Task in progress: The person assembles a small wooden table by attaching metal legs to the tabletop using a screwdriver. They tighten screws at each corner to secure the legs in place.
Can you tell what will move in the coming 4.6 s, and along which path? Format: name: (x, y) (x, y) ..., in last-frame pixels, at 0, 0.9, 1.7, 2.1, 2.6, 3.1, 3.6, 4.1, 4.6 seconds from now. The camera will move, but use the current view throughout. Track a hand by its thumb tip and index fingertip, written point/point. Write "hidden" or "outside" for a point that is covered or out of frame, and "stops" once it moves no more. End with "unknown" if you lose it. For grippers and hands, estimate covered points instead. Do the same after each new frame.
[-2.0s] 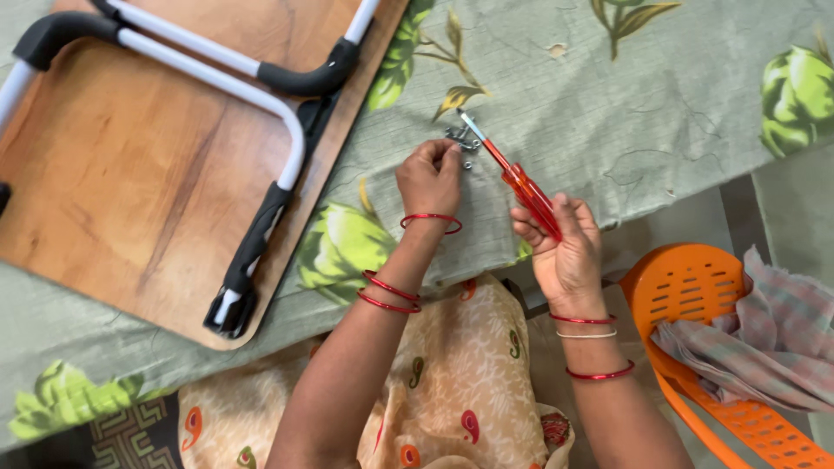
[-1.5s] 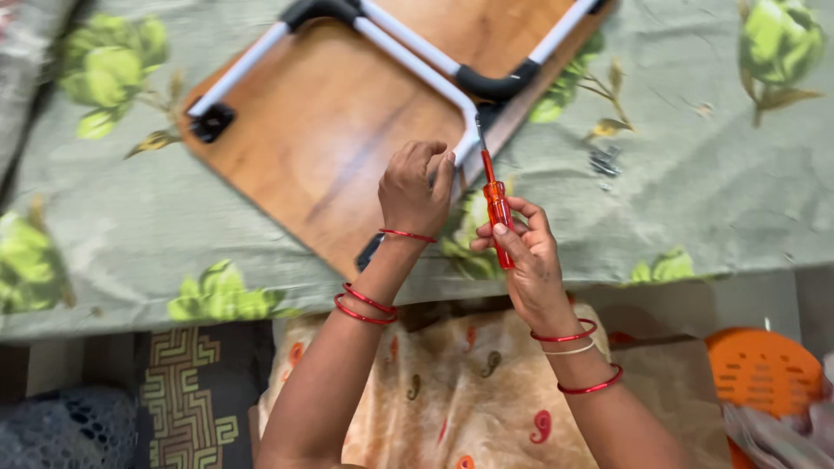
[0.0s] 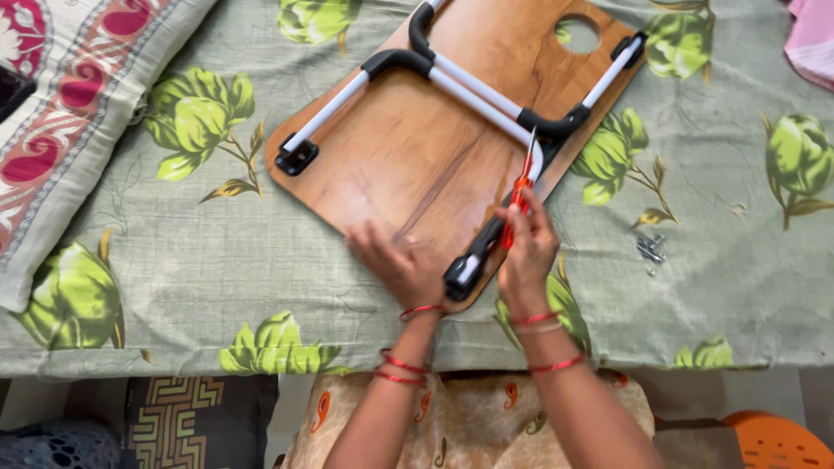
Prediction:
wooden folding lap table: (472, 99) (473, 60) (354, 145) (377, 125) (373, 137) (373, 163) stops
red-handled screwdriver: (521, 190) (456, 190) (475, 204) (497, 235) (511, 276) (452, 320) (405, 302) (402, 289) (387, 294)
left hand: (411, 237)/(366, 218) (341, 135)/(320, 109) (383, 315)/(361, 291) (450, 280)/(435, 252) (420, 295)/(397, 270) (319, 326)/(312, 305) (303, 307)/(304, 283) stops
right hand: (515, 210)/(522, 191) (446, 226)/(446, 215) (473, 235)/(474, 227) (506, 268)/(515, 240) (540, 293)/(546, 277) (468, 307)/(486, 266) (407, 293)/(415, 252) (398, 286)/(404, 246) (370, 302)/(372, 256)

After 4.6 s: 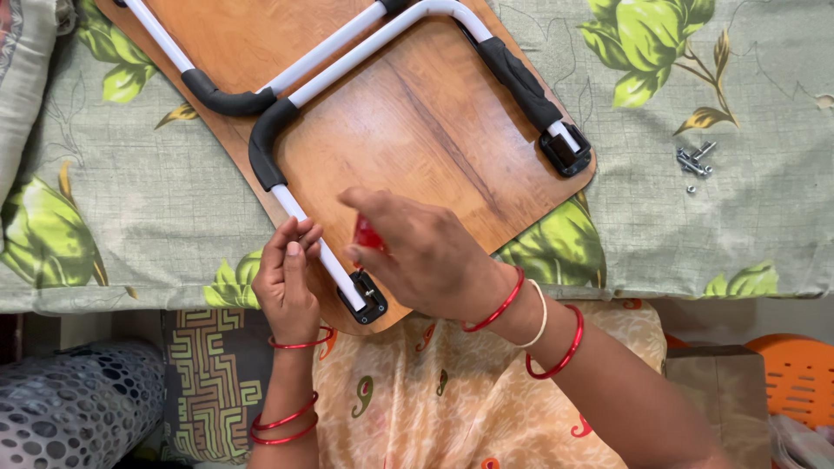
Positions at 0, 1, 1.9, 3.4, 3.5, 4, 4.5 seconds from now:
red-handled screwdriver: (366, 240) hidden (336, 258) hidden hidden (349, 283) (350, 277)
left hand: (291, 244)/(292, 218) (353, 276)/(350, 273) (355, 274)/(349, 253) (366, 281)/(349, 258) (365, 301)/(353, 274) (361, 284)/(349, 259) (363, 287)/(356, 255)
right hand: (347, 249)/(344, 194) (320, 286)/(317, 255) (318, 282)/(352, 263) (324, 297)/(358, 280) (327, 296)/(357, 282) (332, 310)/(366, 286) (362, 297)/(345, 288)

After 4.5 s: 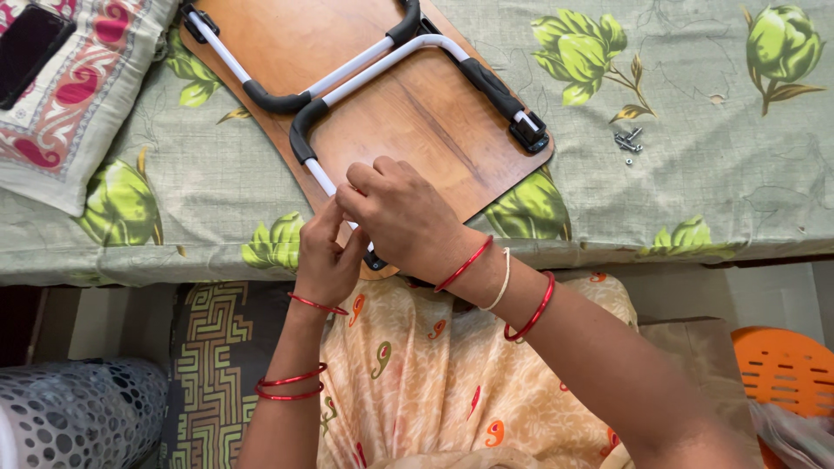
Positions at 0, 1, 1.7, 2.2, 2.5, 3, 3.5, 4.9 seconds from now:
red-handled screwdriver: (358, 200) (360, 191) (357, 218) (355, 210) (361, 222) (357, 220) (361, 222) (364, 208)
left hand: (367, 224)/(363, 196) (364, 212)/(360, 189) (368, 220)/(354, 187) (376, 207)/(355, 187) (374, 218)/(355, 188) stops
right hand: (366, 217)/(354, 205) (363, 214)/(340, 193) (362, 206)/(326, 173) (344, 207)/(351, 187) (371, 219)/(344, 208) (347, 218)/(368, 210) (364, 225)/(347, 207) (344, 217)/(366, 210)

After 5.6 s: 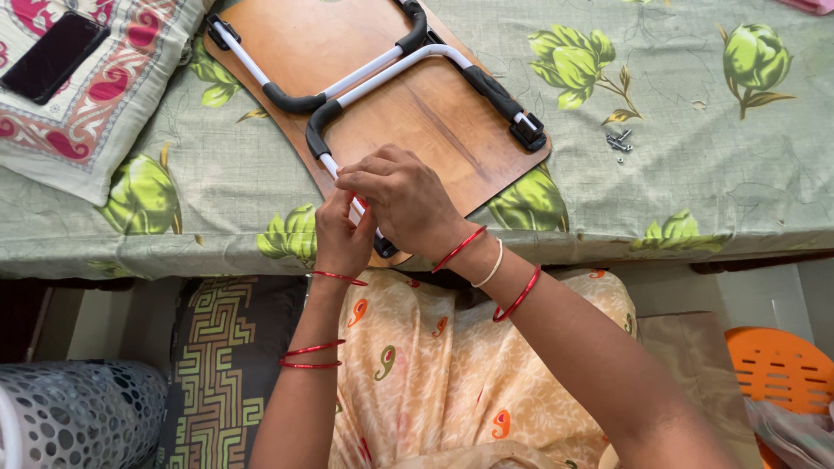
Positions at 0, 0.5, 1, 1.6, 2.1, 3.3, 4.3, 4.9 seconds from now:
red-handled screwdriver: (364, 202) (366, 191) (368, 181) hidden hidden hidden (365, 199) hidden
right hand: (363, 192)/(341, 181) (360, 193)/(362, 184) (368, 206)/(340, 191) (355, 195)/(357, 190) (361, 194)/(345, 179) (366, 198)/(346, 180) (367, 190)/(351, 165) (351, 189)/(346, 170)

